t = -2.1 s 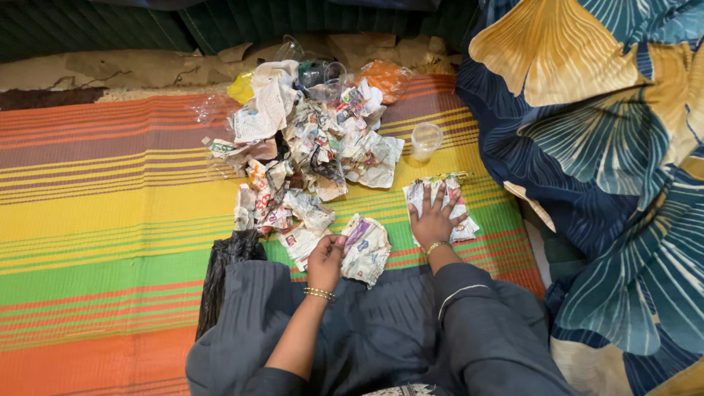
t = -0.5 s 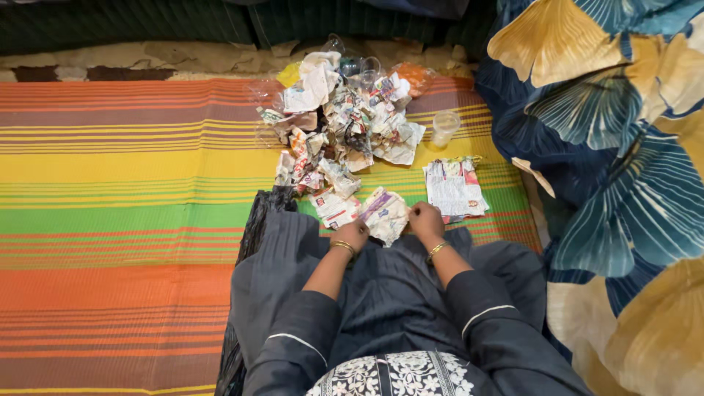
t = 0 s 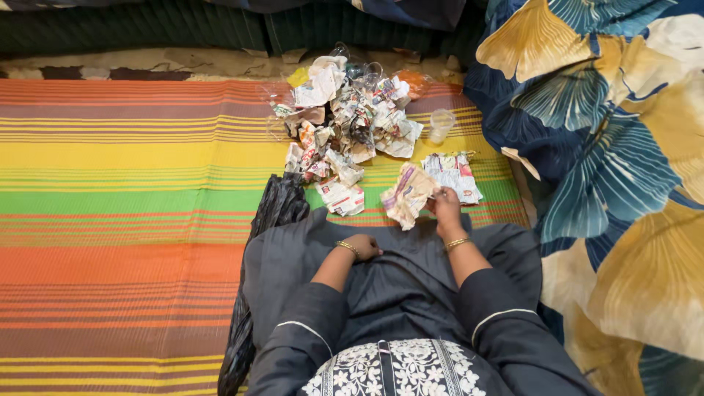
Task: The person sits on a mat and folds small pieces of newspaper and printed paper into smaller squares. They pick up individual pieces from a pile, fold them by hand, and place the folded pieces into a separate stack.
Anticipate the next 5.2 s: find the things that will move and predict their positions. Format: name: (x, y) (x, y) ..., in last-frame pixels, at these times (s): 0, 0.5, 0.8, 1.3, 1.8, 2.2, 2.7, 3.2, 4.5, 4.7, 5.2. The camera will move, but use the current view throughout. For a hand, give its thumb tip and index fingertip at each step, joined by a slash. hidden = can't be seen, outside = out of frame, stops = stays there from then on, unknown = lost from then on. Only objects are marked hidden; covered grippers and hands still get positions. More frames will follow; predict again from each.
cream paper with purple stripe: (408, 195) (428, 156) (415, 164) (412, 179) (399, 186) (382, 178) (381, 174) (390, 155) (397, 153) (394, 158) (387, 158)
left hand: (382, 253)/(377, 250) (399, 250)/(396, 250) (393, 246)/(389, 249) (382, 177)/(376, 175) (387, 180)/(387, 184) (359, 166)/(361, 169) (358, 161)/(359, 163) (373, 166)/(375, 176) (383, 171)/(380, 171) (375, 165)/(378, 170) (372, 168)/(371, 167)
right hand: (435, 188)/(435, 185) (457, 140)/(457, 142) (447, 152)/(447, 150) (434, 157)/(436, 156) (417, 152)/(419, 149) (427, 148)/(425, 151) (395, 174)/(391, 175) (401, 166)/(399, 164) (418, 150)/(417, 155) (415, 154)/(413, 157) (416, 154)/(415, 151)

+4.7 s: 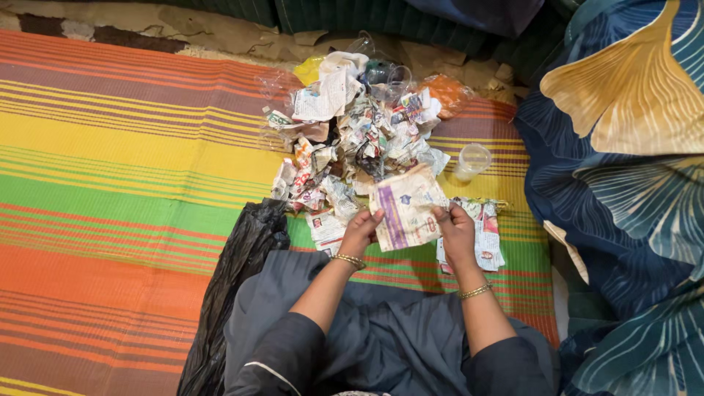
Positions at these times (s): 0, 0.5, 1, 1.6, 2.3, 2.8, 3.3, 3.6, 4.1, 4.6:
cream paper with purple stripe: (409, 207) (400, 206) (389, 196) (391, 196) (393, 194) (399, 214) (406, 221) (404, 217) (398, 211) (395, 209)
left hand: (382, 212)/(386, 217) (379, 215)/(378, 211) (372, 210)/(367, 203) (371, 210)/(367, 204) (372, 213)/(366, 209) (366, 206)/(362, 200) (369, 209)/(368, 212) (367, 209)/(368, 211) (358, 205)/(358, 207) (352, 204)/(353, 206)
right hand: (437, 209)/(434, 211) (438, 211)/(439, 203) (427, 215)/(426, 218) (433, 212)/(431, 218) (436, 211)/(435, 219) (442, 212)/(441, 220) (451, 206)/(450, 215) (450, 203)/(445, 208) (417, 225)/(414, 218) (420, 222)/(419, 221)

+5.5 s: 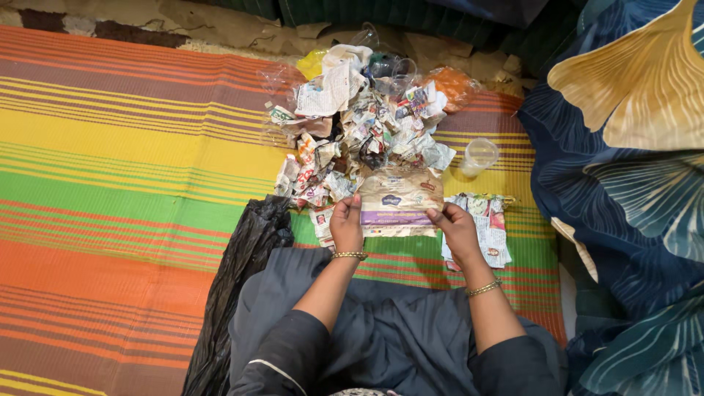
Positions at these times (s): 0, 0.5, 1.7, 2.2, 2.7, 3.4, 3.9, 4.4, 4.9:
cream paper with purple stripe: (400, 202) (405, 202) (397, 212) (411, 227) (407, 234) (479, 222) (473, 226) (473, 224) (481, 230)
left hand: (357, 198)/(361, 204) (358, 199)/(364, 206) (351, 200)/(358, 204) (377, 208)/(381, 214) (373, 204)/(374, 206) (372, 201)/(372, 205) (368, 203)/(368, 207) (373, 202)/(374, 204) (375, 198)/(376, 200)
right hand: (431, 211)/(428, 209) (440, 206)/(435, 206) (436, 209)/(430, 214) (441, 209)/(439, 203) (442, 214)/(441, 213) (503, 231)/(503, 229) (498, 245)/(506, 245) (465, 216)/(482, 198) (453, 213)/(471, 196)

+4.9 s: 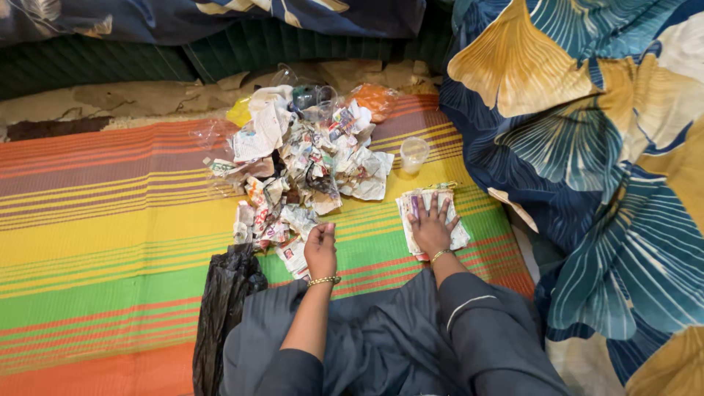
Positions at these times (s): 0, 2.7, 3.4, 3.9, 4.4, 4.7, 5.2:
white paper with fine print: (299, 220) (299, 220) (299, 220) (308, 230) (336, 238) (355, 252) (356, 244)
left hand: (331, 226)/(333, 227) outside (331, 290)/(325, 276) (328, 264)/(316, 247) (322, 241)/(322, 230) (329, 238)/(333, 232) (336, 236)/(335, 233)
right hand: (410, 217)/(420, 196) (413, 230)/(447, 206) (405, 234)/(423, 210) (394, 240)/(393, 230) (377, 238)/(380, 217) (366, 255)/(364, 233) (377, 241)/(375, 240)

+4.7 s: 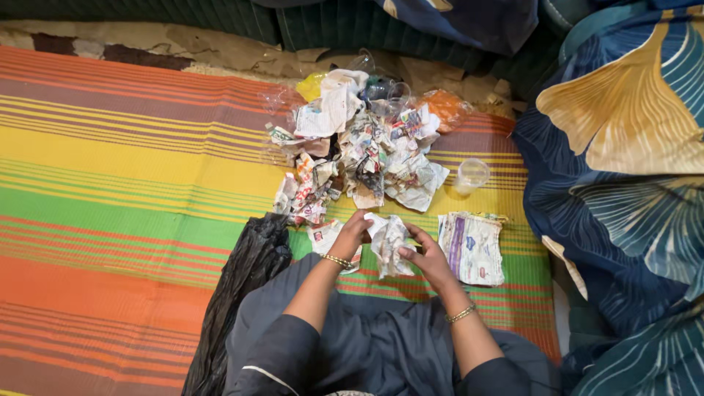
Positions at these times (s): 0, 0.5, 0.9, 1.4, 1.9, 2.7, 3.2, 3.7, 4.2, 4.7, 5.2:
white paper with fine print: (389, 243) (391, 237) (390, 246) (365, 226) (378, 226) (407, 242) (413, 240) (407, 228) (402, 221) (406, 222) (376, 195)
small torn paper scrap: hidden hidden hidden (409, 230) hidden hidden hidden hidden hidden hidden (392, 240)
left hand: (368, 222)/(373, 217) (376, 222)/(376, 219) (393, 243)/(389, 233) (363, 209)/(362, 207) (376, 221)/(376, 210) (381, 235)/(379, 230) (404, 260)/(398, 261) (392, 245)/(383, 251) (386, 237)/(379, 240) (393, 242)/(391, 242) (372, 219)/(363, 233)
right hand: (402, 249)/(404, 227) (415, 239)/(413, 237) (412, 241)/(412, 235) (426, 238)/(428, 235) (418, 239)/(412, 235) (434, 234)/(436, 236) (437, 231)/(438, 233) (437, 228)/(434, 229) (418, 236)/(417, 239) (404, 247)/(407, 246) (450, 228)/(448, 232)

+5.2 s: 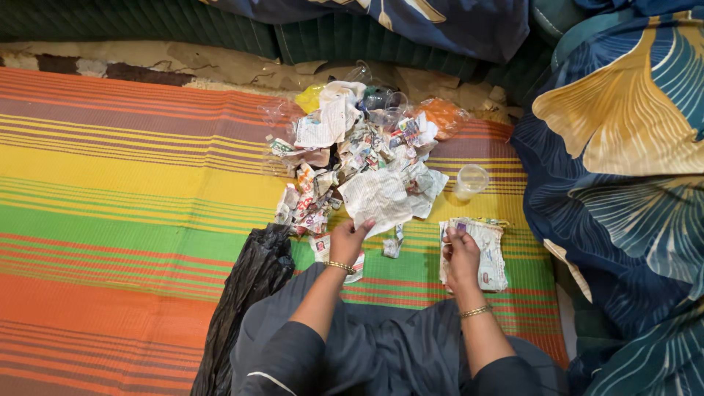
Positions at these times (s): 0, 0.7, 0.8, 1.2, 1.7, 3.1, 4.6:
white paper with fine print: (376, 200) (413, 235) (417, 246) (395, 238) (386, 232) (390, 233) (471, 239)
left hand: (373, 224)/(363, 238) (398, 250)/(374, 253) (400, 258)/(384, 257) (369, 225)/(366, 223) (356, 213)/(354, 216) (365, 213)/(361, 216) (398, 243)/(395, 243)
right hand: (450, 230)/(448, 235) (438, 232)/(430, 224) (433, 232)/(434, 226) (421, 237)/(422, 234) (411, 239)/(410, 240) (407, 243)/(400, 241) (487, 234)/(486, 230)

